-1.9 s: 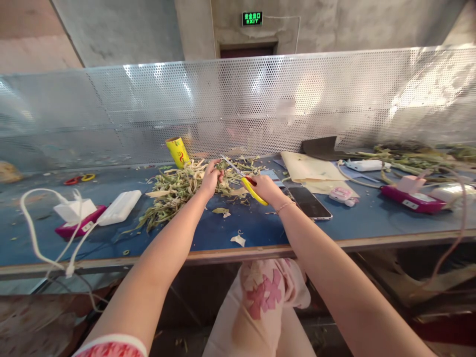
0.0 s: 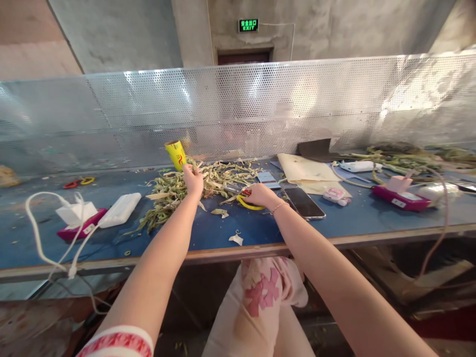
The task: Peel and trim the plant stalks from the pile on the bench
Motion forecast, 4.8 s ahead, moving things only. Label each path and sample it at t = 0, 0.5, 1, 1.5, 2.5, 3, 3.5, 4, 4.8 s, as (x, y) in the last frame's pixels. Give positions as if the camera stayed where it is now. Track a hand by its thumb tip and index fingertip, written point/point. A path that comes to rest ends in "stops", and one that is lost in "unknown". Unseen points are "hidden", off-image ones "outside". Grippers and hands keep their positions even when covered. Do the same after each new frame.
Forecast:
yellow and red handled scissors: (244, 197) (244, 198) (243, 198) (244, 191) (245, 186) (239, 188) (236, 191) stops
small green leafy sprig: (194, 168) (167, 173) hidden hidden hidden hidden hidden hidden hidden
left hand: (198, 170)/(196, 166) (181, 173)/(175, 168) (212, 187)/(218, 185) (222, 175)/(226, 178) (201, 190)/(197, 192) (197, 170)/(194, 161) (201, 171)/(201, 162) (204, 175)/(207, 166) (204, 178)/(208, 169)
right hand: (243, 200)/(250, 200) (242, 200)/(249, 200) (243, 200)/(249, 200) (245, 192)/(250, 192) (245, 189)/(249, 185) (241, 191)/(243, 187) (239, 194)/(242, 189) stops

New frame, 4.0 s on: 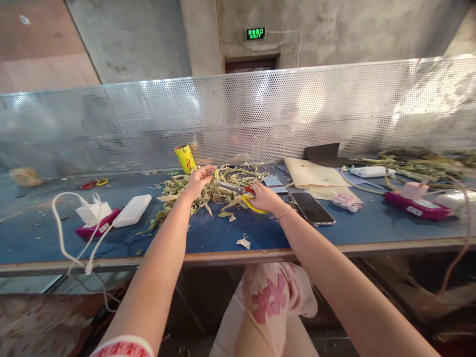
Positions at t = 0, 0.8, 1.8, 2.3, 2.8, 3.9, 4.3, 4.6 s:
left hand: (213, 177)/(216, 169) (213, 181)/(217, 172) (214, 177)/(217, 171) (214, 179)/(216, 172) (219, 181)/(221, 173) (217, 180)/(220, 176) stops

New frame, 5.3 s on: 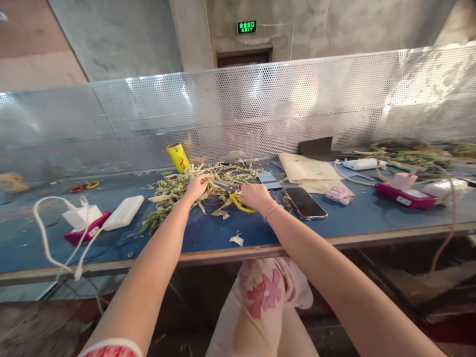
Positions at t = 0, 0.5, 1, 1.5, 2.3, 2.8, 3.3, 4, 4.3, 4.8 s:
yellow and red handled scissors: (236, 193) (238, 193) (244, 194) (245, 198) (256, 196) stops
green leaf piece: hidden hidden (177, 169) (171, 173) (208, 183) (221, 184) (170, 167) hidden hidden hidden
left hand: (207, 182)/(213, 179) (204, 181)/(210, 177) (176, 171)/(179, 163) (171, 172)/(169, 164) (212, 170)/(212, 165) (219, 171)/(217, 167) (176, 166)/(171, 160) (179, 187)/(174, 181) (194, 179)/(195, 171) (208, 181)/(209, 177)
right hand: (238, 198)/(244, 194) (239, 196)/(246, 193) (247, 196)/(252, 192) (249, 195)/(252, 192) (224, 196)/(222, 186) (225, 196)/(225, 199) (237, 191)/(236, 195) (245, 192)/(239, 179) (226, 194)/(223, 196) (230, 201)/(230, 202)

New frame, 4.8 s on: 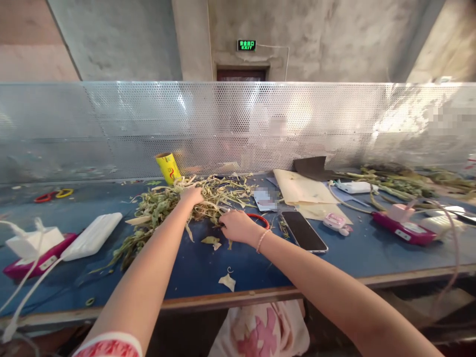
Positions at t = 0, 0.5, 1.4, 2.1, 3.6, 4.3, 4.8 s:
long pale dried stalk: hidden hidden hidden (197, 182) (228, 204) (245, 190) (245, 190)
left hand: (199, 199)/(201, 193) (189, 195)/(194, 193) unknown
right hand: (223, 228)/(222, 226) (225, 225)/(222, 228) (224, 224)/(223, 229) (224, 225)/(222, 231) (234, 205)/(232, 193) (243, 189)/(236, 190) (241, 192)/(230, 188)

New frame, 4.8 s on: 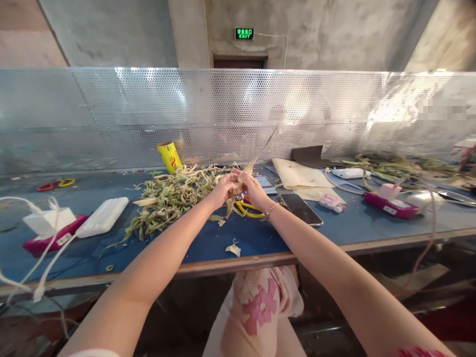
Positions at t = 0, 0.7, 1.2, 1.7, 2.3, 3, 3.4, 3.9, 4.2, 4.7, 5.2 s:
yellow and red handled scissors: (246, 206) (246, 206) (246, 206) (246, 206) (246, 206) (246, 206) (246, 206) (245, 207) (244, 205) (245, 187) (241, 191)
long pale dried stalk: (247, 172) (251, 170) (261, 167) (255, 173) (235, 200) (231, 180) (229, 181) (217, 174) (214, 177) (211, 171) (201, 163)
left hand: (239, 187)/(240, 178) (245, 189)/(240, 186) (247, 191)/(246, 191) unknown
right hand: (243, 172)/(233, 171) (245, 173)/(241, 181) (263, 164)/(261, 175) (256, 174)/(259, 176) (244, 183)/(247, 181) (253, 180)/(250, 183) (247, 192)/(240, 181) (251, 210)/(249, 205) (249, 206)/(250, 207) (244, 192)/(248, 191) (237, 195)/(244, 193)

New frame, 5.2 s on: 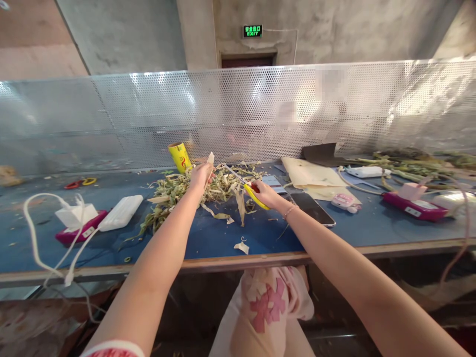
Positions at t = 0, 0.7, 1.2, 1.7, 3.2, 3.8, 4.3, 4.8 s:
yellow and red handled scissors: (249, 189) (249, 189) (249, 189) (249, 189) (251, 188) (252, 203) stops
long pale dried stalk: (210, 162) (216, 164) (224, 166) (225, 167) (222, 169) (235, 191) (237, 197) (228, 199)
left hand: (208, 164)/(214, 169) (216, 166)/(217, 174) (223, 169)/(223, 178) (223, 170)/(224, 178) (222, 169)/(223, 177) (243, 173)/(244, 177) (242, 178)/(241, 180) (236, 177)/(235, 186)
right hand: (245, 193)/(252, 191) (246, 192)/(253, 191) (243, 192)/(254, 192) (244, 191)/(254, 192) (248, 189)/(256, 192) (251, 178)/(250, 182) (237, 174)/(241, 179) (239, 177)/(241, 182)

